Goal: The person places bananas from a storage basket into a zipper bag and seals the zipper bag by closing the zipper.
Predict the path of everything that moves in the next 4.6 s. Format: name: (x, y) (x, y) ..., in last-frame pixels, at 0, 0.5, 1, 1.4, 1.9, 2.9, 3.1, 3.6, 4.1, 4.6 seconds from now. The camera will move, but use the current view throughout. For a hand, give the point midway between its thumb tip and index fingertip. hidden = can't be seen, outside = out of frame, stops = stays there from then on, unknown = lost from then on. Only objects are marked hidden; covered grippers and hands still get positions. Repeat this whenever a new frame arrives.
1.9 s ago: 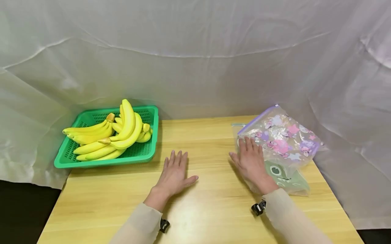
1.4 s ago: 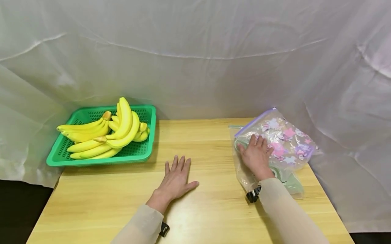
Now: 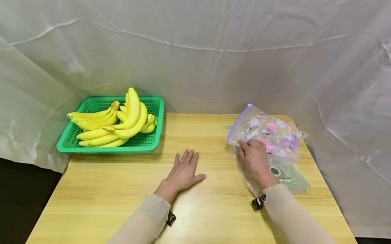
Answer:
clear zipper bag with purple zip and pink cartoon print: (265, 134) (229, 142) (226, 144) (222, 142) (220, 145) (218, 145) (219, 144) (221, 145) (223, 146) (224, 147)
clear zipper bag with green monster print: (274, 169) (255, 164) (254, 159) (249, 152) (271, 142) (274, 144) stops
left hand: (203, 163) (193, 152) (210, 170) (204, 170) (194, 167) (188, 169) stops
right hand: (239, 145) (219, 168) (227, 163) (247, 154) (274, 150) (198, 153) (194, 157) (196, 161) (200, 164) (202, 162)

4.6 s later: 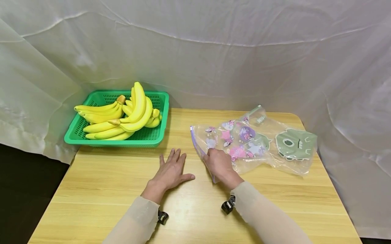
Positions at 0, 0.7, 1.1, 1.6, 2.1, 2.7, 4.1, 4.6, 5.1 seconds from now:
clear zipper bag with purple zip and pink cartoon print: (229, 144) (227, 143) (217, 135) (205, 131) (214, 139) (224, 150) (210, 152) (211, 151) (213, 150)
left hand: (191, 165) (200, 147) (187, 140) (203, 139) (189, 140) (191, 140) (186, 129) (184, 136) (191, 137)
right hand: (206, 158) (208, 148) (230, 135) (215, 136) (251, 142) (254, 136) (232, 142) (230, 139) (229, 141)

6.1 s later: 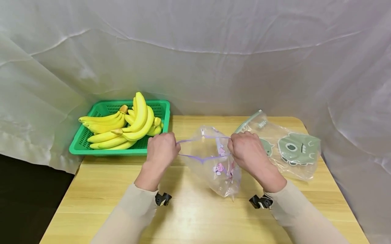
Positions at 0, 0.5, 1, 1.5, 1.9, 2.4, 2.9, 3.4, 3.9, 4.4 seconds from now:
bunch of yellow bananas: (139, 119) (139, 119) (139, 119) (139, 119) (138, 120) (138, 122) (138, 121) (142, 120) (162, 133) (181, 154)
left hand: (178, 146) (182, 145) (166, 134) (146, 122) (142, 121) (141, 122) (144, 123) (149, 124) (166, 134) (183, 154)

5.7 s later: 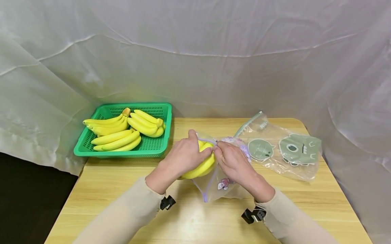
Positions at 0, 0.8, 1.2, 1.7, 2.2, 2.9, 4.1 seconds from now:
clear zipper bag with purple zip and pink cartoon print: (221, 169) (219, 166) (223, 163) (220, 160) (213, 161) (213, 156) (213, 156)
bunch of yellow bananas: (199, 161) (203, 158) (208, 159) (209, 161) (212, 170) (212, 163) (211, 166)
left hand: (204, 146) (211, 153) (205, 147) (193, 163) (202, 149) (192, 146) (198, 125)
right hand: (219, 152) (220, 150) (228, 146) (233, 144) (231, 152) (239, 145) (237, 140)

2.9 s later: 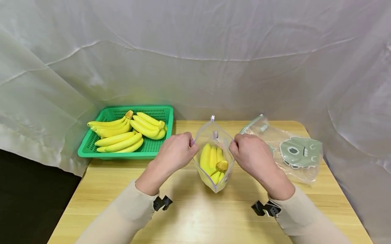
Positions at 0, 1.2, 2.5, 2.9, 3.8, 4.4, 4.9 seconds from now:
clear zipper bag with purple zip and pink cartoon print: (214, 157) (213, 157) (207, 162) (206, 164) (205, 162) stops
bunch of yellow bananas: (213, 164) (212, 168) (207, 170) stops
left hand: (193, 147) (199, 126) (187, 141) (184, 142) (187, 141) (176, 133) (143, 130)
right hand: (239, 146) (237, 142) (231, 151) (233, 150) (229, 153) stops

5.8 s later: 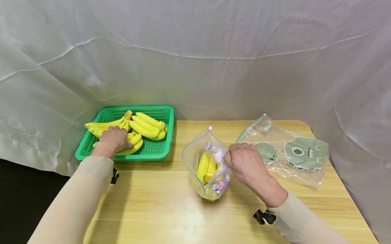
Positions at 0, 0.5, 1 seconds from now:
left hand: (130, 141) (129, 142) (123, 136)

